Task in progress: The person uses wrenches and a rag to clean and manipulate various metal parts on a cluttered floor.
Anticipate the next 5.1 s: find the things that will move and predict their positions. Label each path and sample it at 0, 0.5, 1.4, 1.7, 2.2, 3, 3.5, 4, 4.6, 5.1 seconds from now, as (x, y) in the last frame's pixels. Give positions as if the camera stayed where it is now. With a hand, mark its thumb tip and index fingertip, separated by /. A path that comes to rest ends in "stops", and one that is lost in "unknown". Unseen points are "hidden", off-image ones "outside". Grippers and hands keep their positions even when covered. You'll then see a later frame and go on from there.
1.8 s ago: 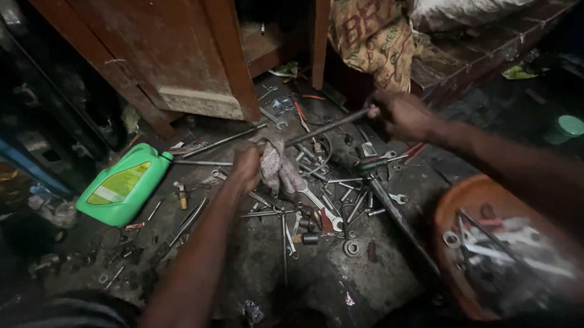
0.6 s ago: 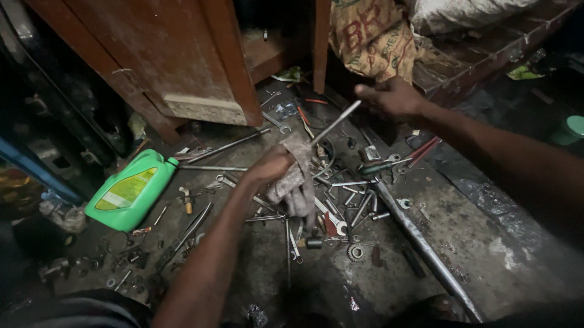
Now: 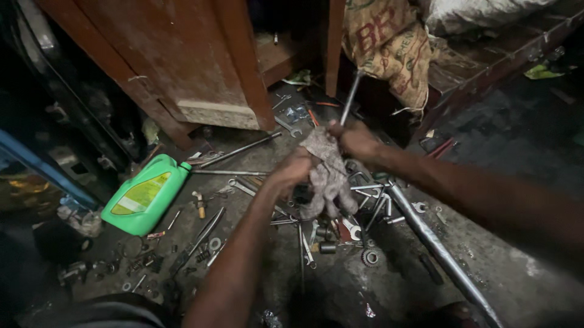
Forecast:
grey cleaning rag: (325, 173) (272, 156) (296, 186) (287, 157) (294, 182) (233, 160) (227, 163) (229, 166) (231, 167) (247, 166)
long dark steel bar wrench: (346, 111) (379, 82) (343, 134) (337, 152) (338, 158) (362, 134) (331, 173) (299, 186) (301, 194) (340, 162)
slim steel extension rod: (281, 222) (281, 222) (281, 222) (281, 222) (281, 222) (281, 222) (281, 222) (281, 222) (281, 222) (335, 160)
left hand: (316, 165)/(321, 169) (258, 135)/(270, 123) (281, 152)/(289, 154) (275, 135)/(280, 143) (281, 142)/(286, 148) (215, 149)/(234, 141) (204, 154)/(223, 146) (209, 161)/(224, 150) (211, 162)/(225, 150) (224, 159)/(245, 149)
right hand: (330, 120)/(329, 136) (365, 90)/(369, 102) (336, 147)/(325, 132) (319, 155)/(330, 166) (322, 160)/(329, 161) (360, 150)/(367, 140) (341, 183)/(344, 177) (312, 209)/(314, 201) (318, 216)/(317, 208) (346, 174)/(343, 170)

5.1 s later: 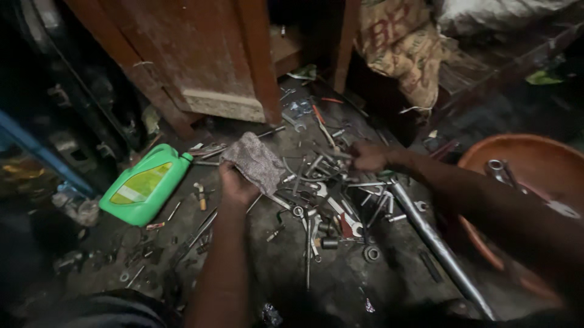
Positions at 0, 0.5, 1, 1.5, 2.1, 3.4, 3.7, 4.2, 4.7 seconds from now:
grey cleaning rag: (255, 161) (355, 167) (317, 161) (277, 157) (329, 157) (266, 146) (277, 144) (290, 140) (287, 144)
long dark steel bar wrench: (354, 158) (380, 148) (357, 158) (439, 149) (549, 205) stops
slim steel extension rod: (345, 156) (370, 124) (344, 146) (434, 144) (541, 207) stops
chrome double ring spanner: (274, 198) (274, 198) (274, 198) (303, 177) (368, 194) (362, 157) (356, 160) (368, 166) (361, 167)
left hand: (232, 153)/(253, 144) (351, 155)/(364, 152) (312, 149)/(318, 145) (265, 158)/(269, 148) (311, 144)/(333, 146) (261, 137)/(269, 130) (283, 138)/(284, 134) (302, 142)/(301, 125) (305, 152)/(305, 134)
right hand: (354, 170)/(350, 166) (366, 163)/(371, 153) (347, 176)/(347, 168) (429, 157)/(443, 153) (353, 155)/(350, 153) (362, 165)/(362, 161) (360, 167)/(359, 163) (365, 161)/(365, 160) (359, 159)/(358, 158)

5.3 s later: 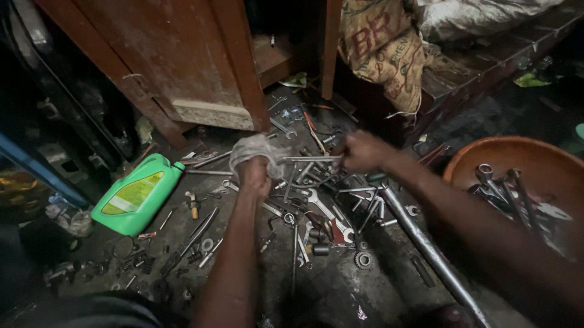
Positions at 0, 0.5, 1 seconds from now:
grey cleaning rag: (255, 152) (252, 146) (276, 157)
chrome double ring spanner: (308, 159) (298, 163) (347, 121)
left hand: (268, 156)/(265, 140) (250, 141)/(253, 132) (269, 151)/(277, 145)
right hand: (338, 162)/(333, 161) (310, 187)/(308, 181) (325, 143)/(325, 141)

